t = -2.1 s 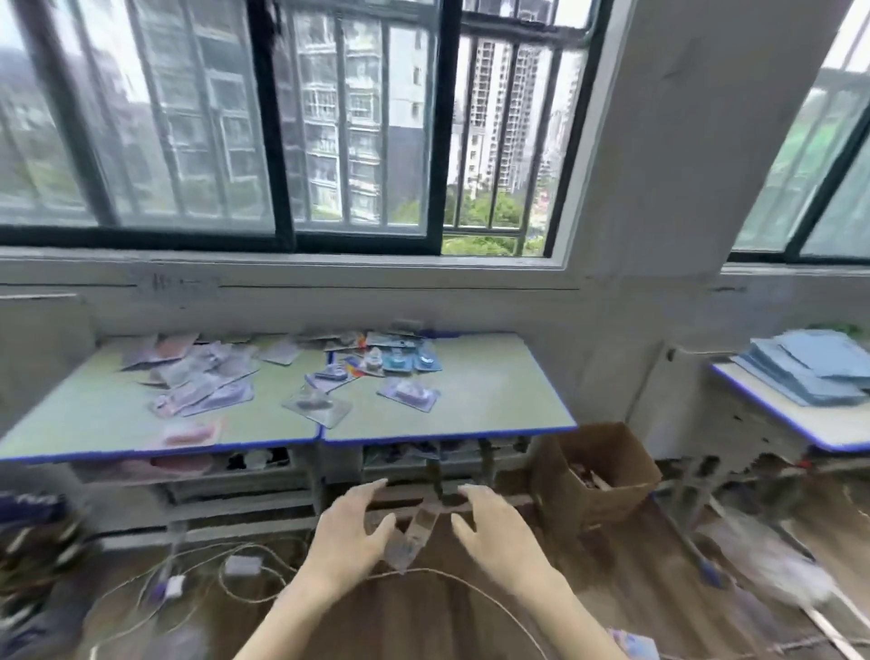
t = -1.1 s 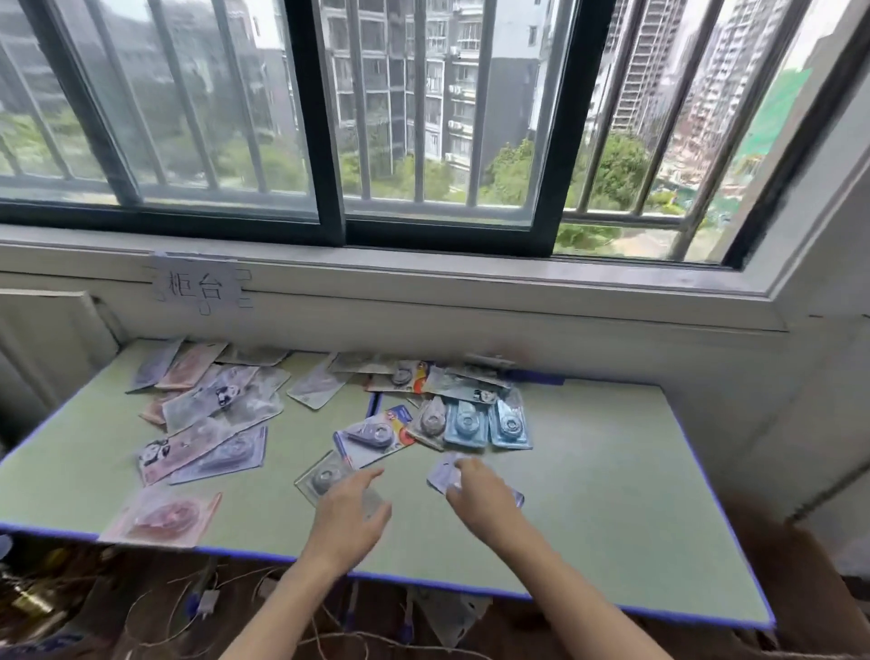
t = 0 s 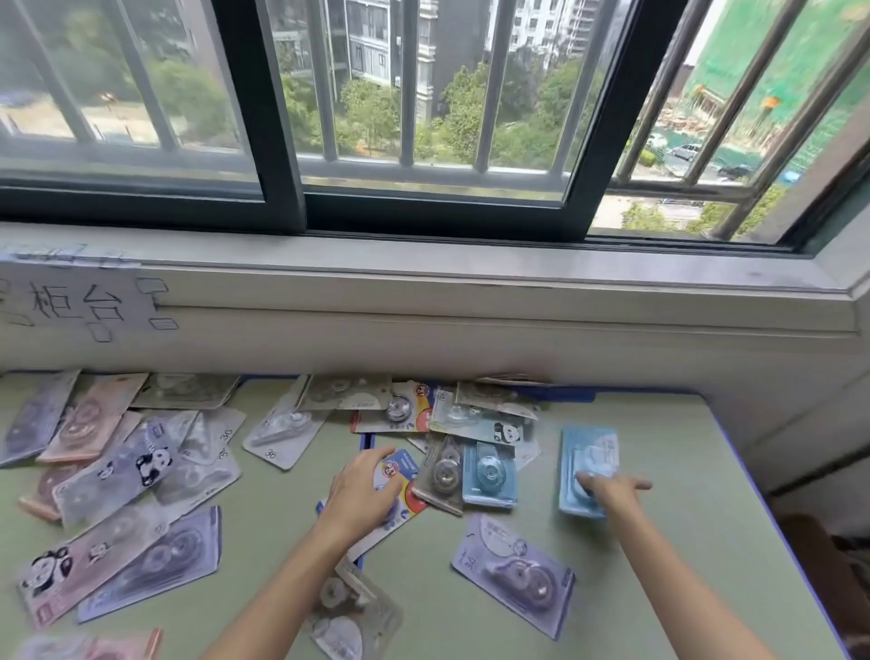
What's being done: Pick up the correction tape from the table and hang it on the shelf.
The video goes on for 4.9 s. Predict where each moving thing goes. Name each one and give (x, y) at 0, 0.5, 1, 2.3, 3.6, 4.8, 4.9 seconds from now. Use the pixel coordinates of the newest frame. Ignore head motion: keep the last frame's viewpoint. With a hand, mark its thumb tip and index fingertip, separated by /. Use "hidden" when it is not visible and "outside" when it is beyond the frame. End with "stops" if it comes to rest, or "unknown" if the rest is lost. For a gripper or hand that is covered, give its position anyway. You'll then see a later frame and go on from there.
light blue correction tape pack: (589, 471) (414, 428) (321, 442) (204, 469) (422, 446) hidden hidden
green panda correction tape pack: (477, 422) (477, 422) (477, 421) (247, 473) (458, 465) hidden hidden
blue and red 36 correction tape pack: (385, 501) (385, 501) (385, 501) (372, 503) (568, 554) hidden hidden
left hand: (396, 473)/(393, 445) (412, 424)/(414, 426) (322, 446)/(322, 436) (232, 487)/(226, 471) (446, 488)/(445, 463) unknown
right hand: (581, 471)/(639, 481) (423, 440)/(438, 433) (503, 439)/(528, 451) (367, 491)/(424, 451) (586, 533)/(595, 518) unknown

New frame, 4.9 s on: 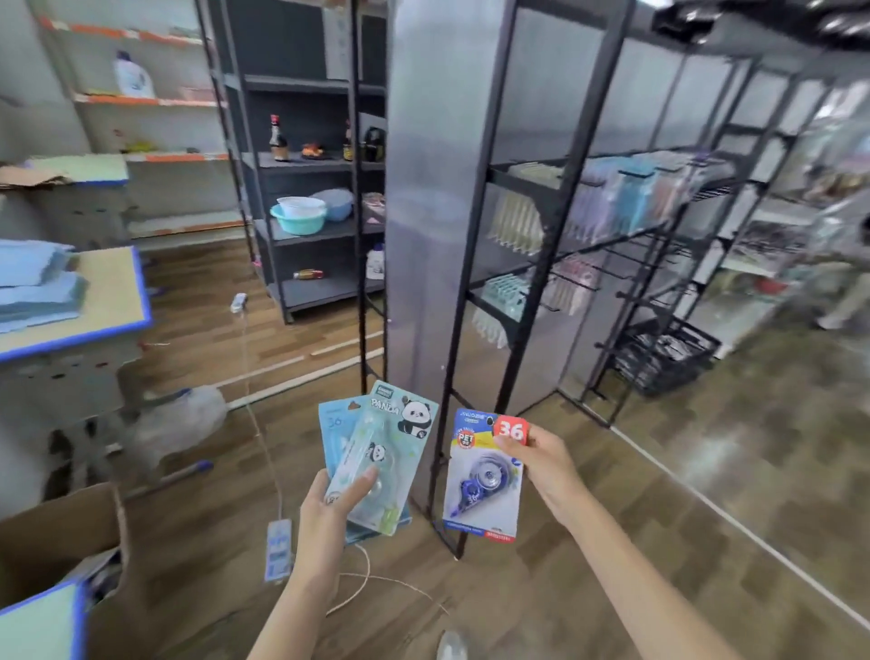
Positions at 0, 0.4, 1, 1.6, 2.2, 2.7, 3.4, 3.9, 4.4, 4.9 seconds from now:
light blue correction tape pack: (341, 453) (482, 401) (650, 331) (684, 260) (685, 228) (692, 224) (700, 228) (692, 238) (639, 285) (595, 345)
green panda correction tape pack: (382, 457) (516, 415) (679, 344) (704, 267) (701, 233) (710, 226) (717, 226) (706, 239) (669, 243) (596, 333)
blue and red 36 correction tape pack: (487, 475) (602, 445) (765, 384) (781, 281) (761, 202) (736, 184) (700, 180) (708, 178) stops
left hand: (376, 477)/(366, 467) (520, 435)/(497, 422) (677, 357)/(666, 351) (703, 276)/(693, 273) (710, 240)/(691, 239) (720, 232)/(697, 231) (733, 229)/(699, 235) (724, 242)/(696, 242) (661, 275)/(643, 277) (617, 335)/(607, 336)
right hand: (494, 440)/(492, 434) (618, 413)/(615, 409) (783, 356)/(781, 363) (798, 261)/(792, 263) (773, 183)/(775, 184) (745, 164)/(743, 168) (711, 172)/(708, 182) (701, 219)/(695, 225) (668, 222)/(663, 221) (582, 309)/(584, 305)

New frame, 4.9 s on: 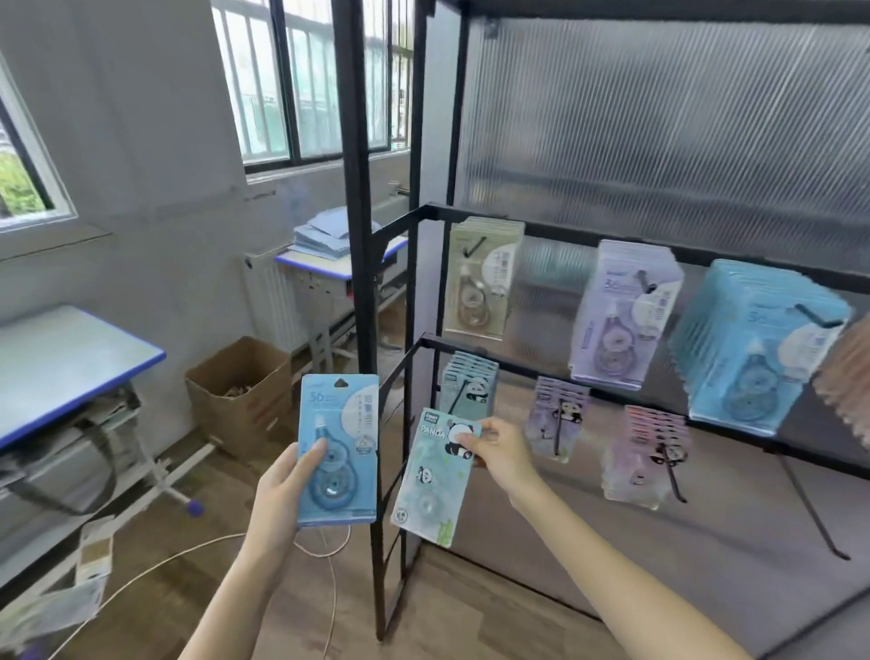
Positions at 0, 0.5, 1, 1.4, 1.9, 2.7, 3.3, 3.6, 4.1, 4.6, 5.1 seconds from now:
light blue correction tape pack: (339, 449) (356, 440) (384, 431) (482, 430) (730, 418) (782, 381) (773, 371) (773, 371) hidden hidden hidden
green panda correction tape pack: (436, 476) (447, 437) (461, 409) (462, 408) (463, 407) (463, 407) (463, 407) (463, 407) (463, 407) hidden hidden
left hand: (324, 444)/(336, 445) (343, 433)/(354, 433) (371, 423)/(381, 422) (467, 422)/(478, 422) (658, 360)/(664, 352) (681, 311)/(681, 280) (565, 442)/(559, 402) (406, 517)/(388, 472) (135, 566)/(110, 537) outside outside
right hand: (458, 436)/(465, 434) (462, 408)/(475, 415) (476, 407)/(482, 418) (551, 399)/(534, 410) (807, 404)/(785, 397) (841, 363)/(842, 370) (685, 467)/(680, 460) (470, 520)/(462, 482) (182, 518)/(177, 483) outside outside

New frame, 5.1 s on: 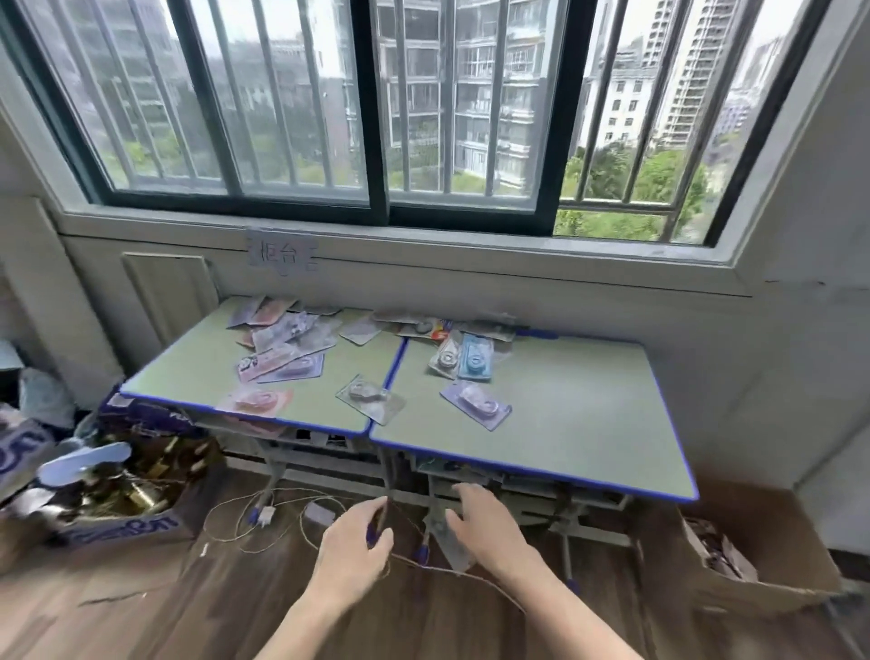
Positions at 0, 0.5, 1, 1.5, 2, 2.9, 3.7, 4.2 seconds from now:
purple correction tape pack: (476, 403) (476, 403) (468, 407) (458, 368) (421, 319) (408, 327) (376, 316) (404, 313)
light blue correction tape pack: (476, 358) (476, 358) (476, 358) (476, 358) (476, 358) (448, 324) (399, 323) (429, 320)
left hand: (389, 531)/(384, 497) (389, 425)/(385, 408) (367, 361)/(369, 350) (401, 345)/(399, 339) (422, 323)/(420, 318) (412, 317)/(409, 326) (394, 321)/(388, 321) (422, 318)/(418, 318)
right hand: (447, 507)/(454, 481) (460, 412)/(464, 409) (455, 395)/(486, 392) (448, 367)/(465, 360) (446, 321)/(450, 321) (449, 329)/(446, 322) (506, 317)/(509, 325) (510, 319)/(505, 313)

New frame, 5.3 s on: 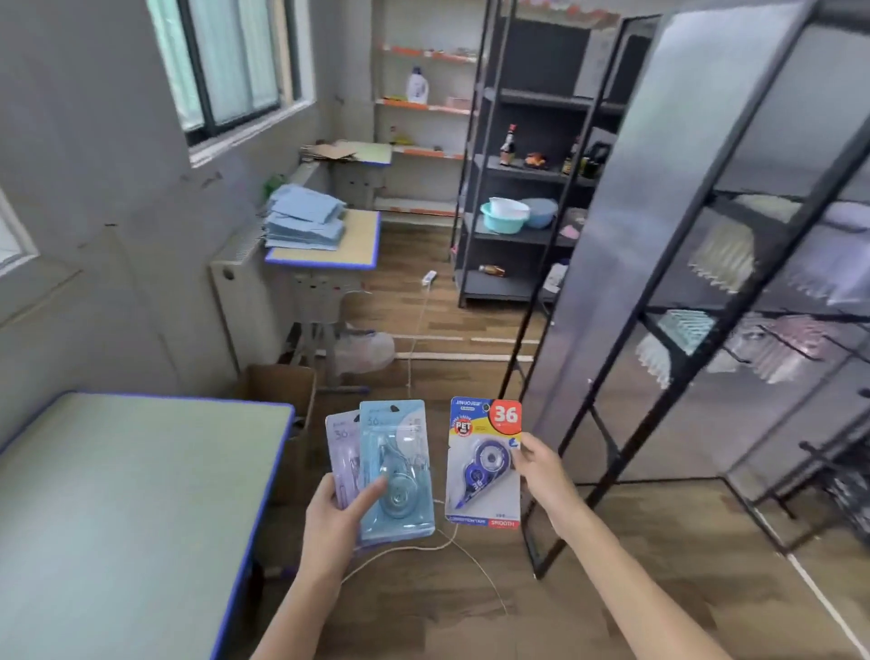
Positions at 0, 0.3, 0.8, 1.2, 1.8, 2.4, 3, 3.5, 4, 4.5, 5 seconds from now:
purple correction tape pack: (345, 463) (516, 438) (811, 458) outside outside outside outside outside outside outside outside
light blue correction tape pack: (396, 471) (568, 459) outside outside outside outside outside outside outside outside outside
blue and red 36 correction tape pack: (484, 463) (630, 480) outside outside outside outside outside outside outside stops
left hand: (387, 485)/(371, 477) (551, 470)/(530, 459) (850, 499)/(820, 485) outside outside outside outside outside outside outside outside
right hand: (507, 449)/(493, 444) (660, 474)/(644, 467) outside outside outside outside outside outside outside outside outside

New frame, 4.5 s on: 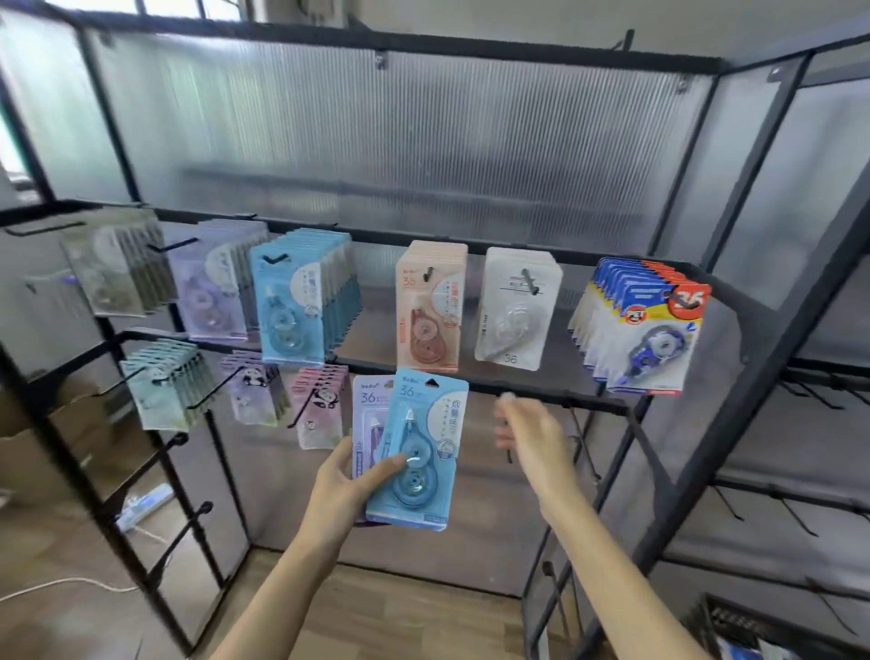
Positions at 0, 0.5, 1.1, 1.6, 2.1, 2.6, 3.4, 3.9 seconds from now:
purple correction tape pack: (370, 433) (219, 433) (142, 410) (141, 392) (118, 330) (139, 307) (172, 304) (174, 284)
light blue correction tape pack: (419, 449) (282, 375) (275, 315) (282, 305) stops
left hand: (410, 463)/(396, 437) (214, 417)/(231, 420) (126, 404)/(149, 401) (118, 384)/(148, 378) (58, 319)/(76, 315) (15, 244)/(18, 218) (25, 255)/(20, 221) (24, 309)/(13, 258)
right hand: (503, 398)/(497, 408) (311, 343)/(311, 345) (300, 289)/(306, 292) (240, 308)/(249, 313) (134, 290)/(147, 293) (153, 265)/(166, 265) (188, 264)/(204, 274) (163, 304)/(176, 323)

